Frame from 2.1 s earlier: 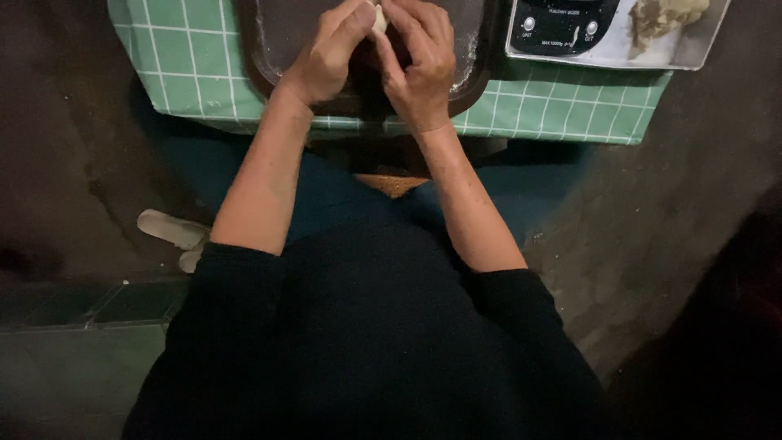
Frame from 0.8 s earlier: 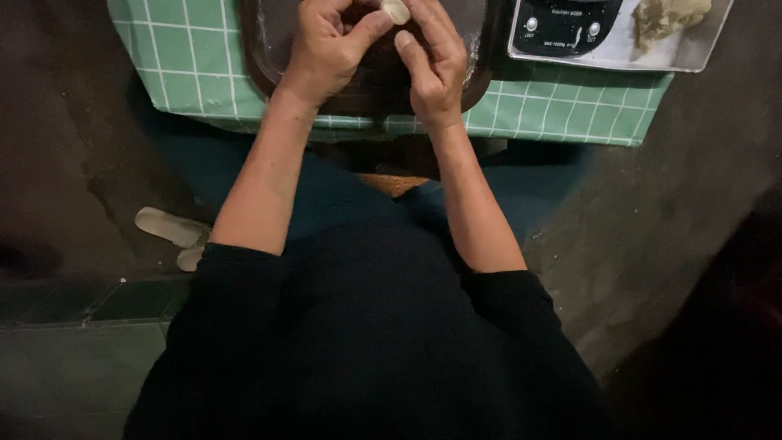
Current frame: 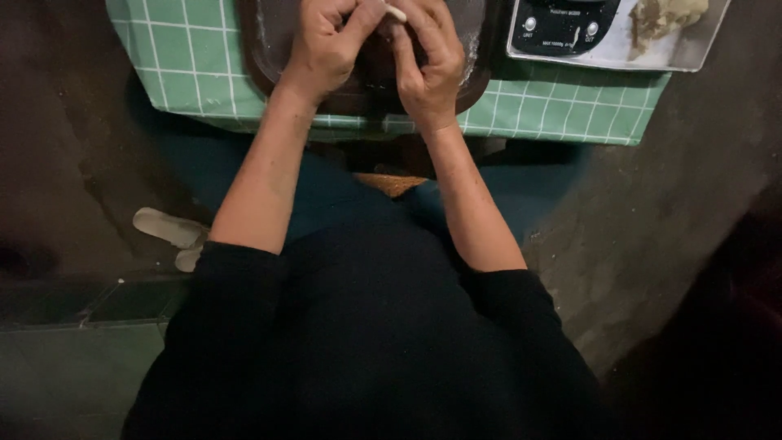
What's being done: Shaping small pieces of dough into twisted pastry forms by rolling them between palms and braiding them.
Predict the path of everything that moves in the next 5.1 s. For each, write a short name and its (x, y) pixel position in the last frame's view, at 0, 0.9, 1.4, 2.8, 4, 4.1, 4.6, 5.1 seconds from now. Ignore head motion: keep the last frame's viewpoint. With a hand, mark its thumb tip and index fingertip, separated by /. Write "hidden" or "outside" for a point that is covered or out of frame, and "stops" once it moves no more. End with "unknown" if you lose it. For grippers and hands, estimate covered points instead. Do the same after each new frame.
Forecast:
small pale dough piece: (395, 12) (383, 17) (379, 17) (385, 16) (391, 19) (390, 18) (388, 15) (381, 19)
left hand: (383, 11)/(394, 21) (392, 24)/(391, 37) (393, 22)/(389, 38) (385, 14)/(388, 32) (393, 19)/(397, 28) (395, 19)/(397, 24) (388, 17)/(390, 32) (391, 21)/(396, 10)

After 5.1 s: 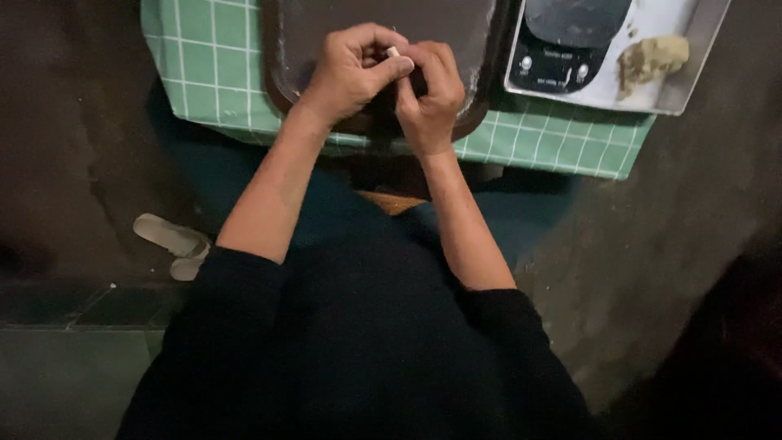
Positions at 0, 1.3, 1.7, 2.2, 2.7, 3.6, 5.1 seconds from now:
small pale dough piece: (393, 54) (391, 45) (389, 41) (395, 44) (409, 47) (396, 49) (405, 47)
left hand: (403, 57)/(407, 47) (398, 53)/(398, 37) (392, 41)/(402, 30) (395, 43)/(401, 35) (399, 57)/(411, 36) (392, 44)/(405, 35) (398, 53)/(408, 34)
right hand: (400, 61)/(406, 44) (415, 64)/(404, 42) (416, 59)/(407, 41) (401, 58)/(401, 46) (409, 52)/(412, 54) (401, 64)/(404, 50) (416, 57)/(411, 44)

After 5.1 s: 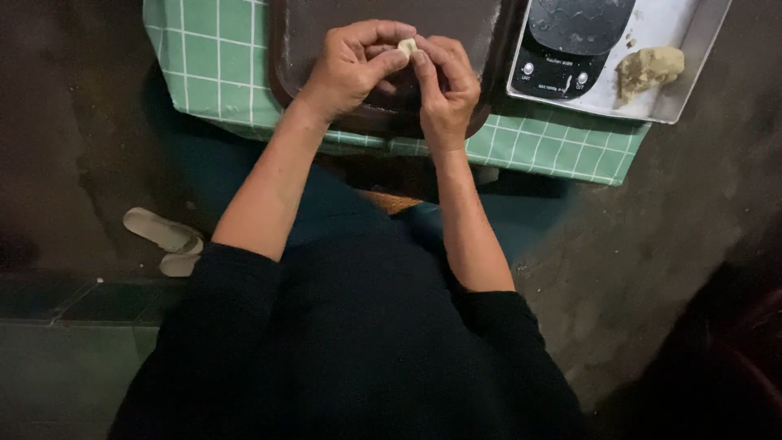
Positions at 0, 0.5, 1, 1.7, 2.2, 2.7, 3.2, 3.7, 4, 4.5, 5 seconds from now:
right hand: (418, 58)/(413, 45) (418, 62)/(413, 41) (415, 66)/(407, 42) (415, 66)/(406, 46) (420, 64)/(416, 41) (416, 69)/(404, 46) (422, 72)/(408, 43) (420, 74)/(407, 48) (420, 71)/(407, 47) (425, 70)/(417, 42) (415, 68)/(412, 42)

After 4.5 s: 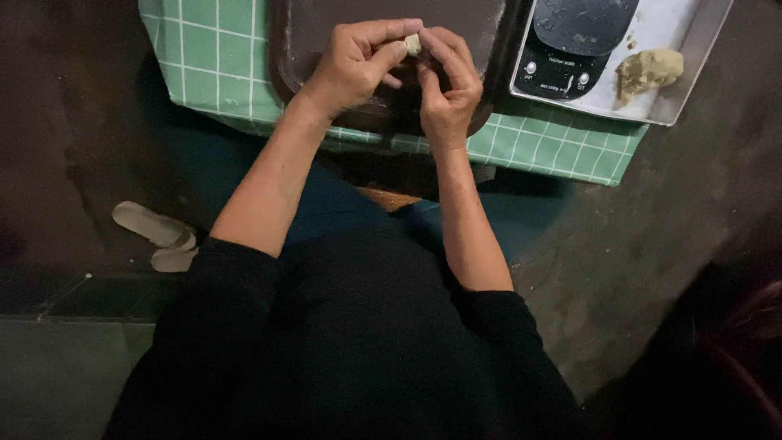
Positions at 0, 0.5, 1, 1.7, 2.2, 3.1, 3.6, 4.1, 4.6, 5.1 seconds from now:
left hand: (403, 46)/(420, 22) (398, 37)/(414, 22) (404, 43)/(417, 28) (414, 54)/(416, 38) (411, 54)/(416, 34) (406, 41)/(417, 30) stops
right hand: (427, 65)/(420, 37) (417, 63)/(414, 36) (419, 55)/(425, 28) (425, 56)/(416, 42) (424, 61)/(424, 51) (414, 57)/(415, 44) stops

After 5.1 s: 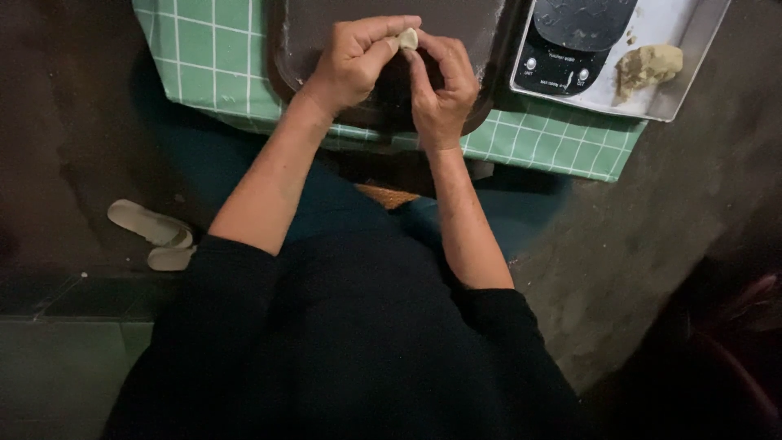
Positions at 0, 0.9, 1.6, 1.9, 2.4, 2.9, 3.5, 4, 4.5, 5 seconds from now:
left hand: (397, 36)/(416, 21) (405, 41)/(417, 30) (432, 99)/(453, 61) (386, 22)/outside (411, 120)/(454, 18) (379, 84)/(434, 38) (371, 74)/outside (366, 79)/(434, 25) (365, 79)/(435, 37) (375, 132)/(409, 30)
right hand: (411, 51)/(415, 35) (411, 59)/(413, 36) (489, 56)/outside (404, 152)/(427, 29) (415, 193)/(456, 56) (406, 169)/(440, 42) (408, 172)/(437, 47) (404, 173)/(443, 37) (402, 189)/(441, 48) (378, 194)/(396, 68)

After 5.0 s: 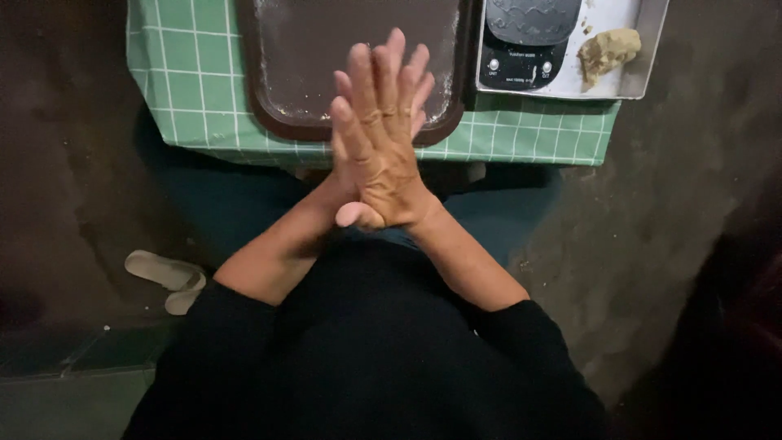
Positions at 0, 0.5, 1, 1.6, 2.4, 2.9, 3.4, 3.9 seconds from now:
left hand: (348, 158)/(366, 65) (341, 154)/(374, 61) (350, 104)/(384, 45) (357, 118)/(403, 65) (330, 106)/(379, 45) (340, 113)/(385, 48) (355, 125)/(401, 60) (357, 87)/(395, 6)
right hand: (361, 213)/(357, 99) (361, 211)/(358, 98) (367, 210)/(370, 100) (400, 180)/(409, 65) (395, 187)/(407, 76) (389, 207)/(396, 94) (423, 180)/(434, 67) (421, 175)/(430, 47)

